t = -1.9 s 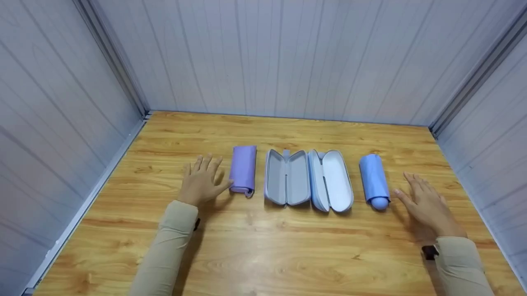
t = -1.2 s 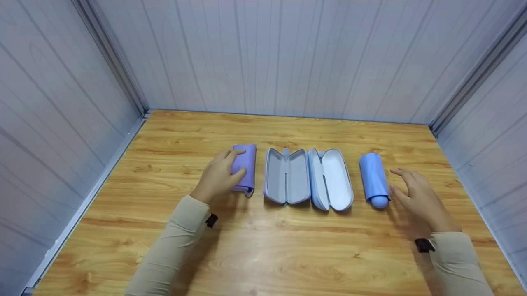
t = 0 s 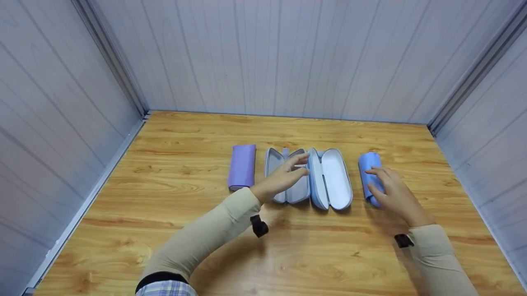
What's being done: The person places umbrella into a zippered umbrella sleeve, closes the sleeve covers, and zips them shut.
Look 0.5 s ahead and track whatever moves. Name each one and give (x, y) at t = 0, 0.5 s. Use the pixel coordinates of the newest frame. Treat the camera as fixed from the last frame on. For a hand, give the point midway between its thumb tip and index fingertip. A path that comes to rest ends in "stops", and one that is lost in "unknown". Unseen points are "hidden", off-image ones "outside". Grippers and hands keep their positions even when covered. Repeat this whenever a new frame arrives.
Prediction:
right hand: (365, 176) (352, 174)

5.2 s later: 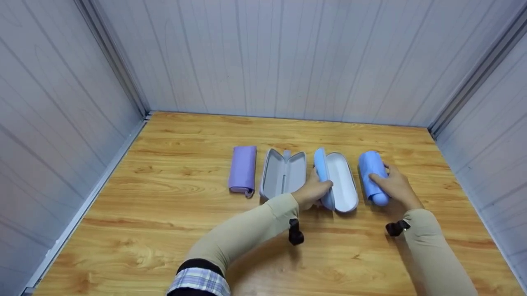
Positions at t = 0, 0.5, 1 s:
blue folded umbrella: (374, 178) (362, 170) (349, 172)
right hand: (375, 166) (364, 157) (348, 160)

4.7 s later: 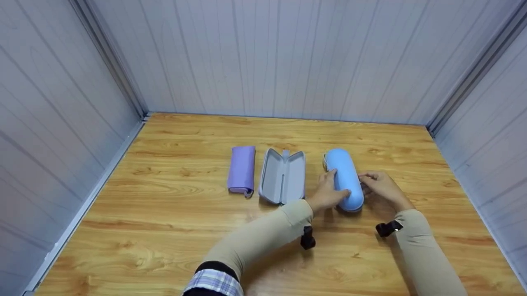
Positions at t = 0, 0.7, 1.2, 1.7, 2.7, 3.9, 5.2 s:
left hand: (340, 178) (343, 177) (342, 180) (342, 206) (338, 200) (341, 206) (343, 207)

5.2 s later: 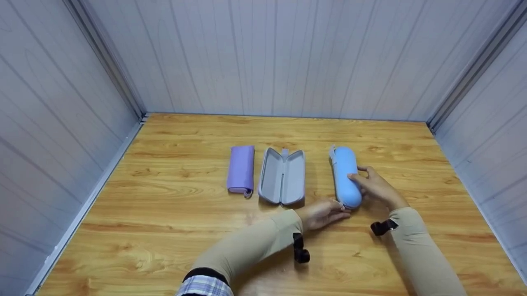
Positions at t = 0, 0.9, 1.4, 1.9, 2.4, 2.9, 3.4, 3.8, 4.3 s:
light blue zippered umbrella case: (347, 178) (346, 177) (346, 177) (345, 177) (342, 177) (340, 176) stops
left hand: (343, 206) (342, 209) (338, 184) (337, 171) (341, 169) (335, 168) stops
right hand: (351, 168) (351, 168) (351, 169) (350, 169) (351, 170) (348, 170) (345, 179) (345, 199) (336, 208)

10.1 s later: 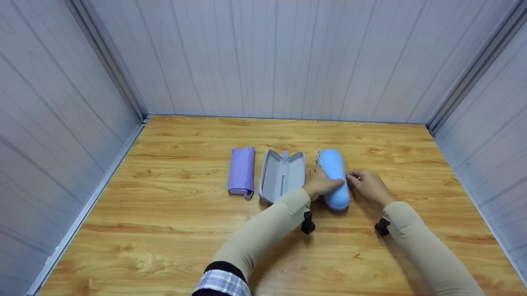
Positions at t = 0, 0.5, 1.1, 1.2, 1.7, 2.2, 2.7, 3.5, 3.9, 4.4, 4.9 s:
right hand: (344, 176) (343, 169) (341, 160) (341, 159) (339, 154) (337, 152) (337, 149) (337, 148) (334, 146) (332, 144) (328, 143)

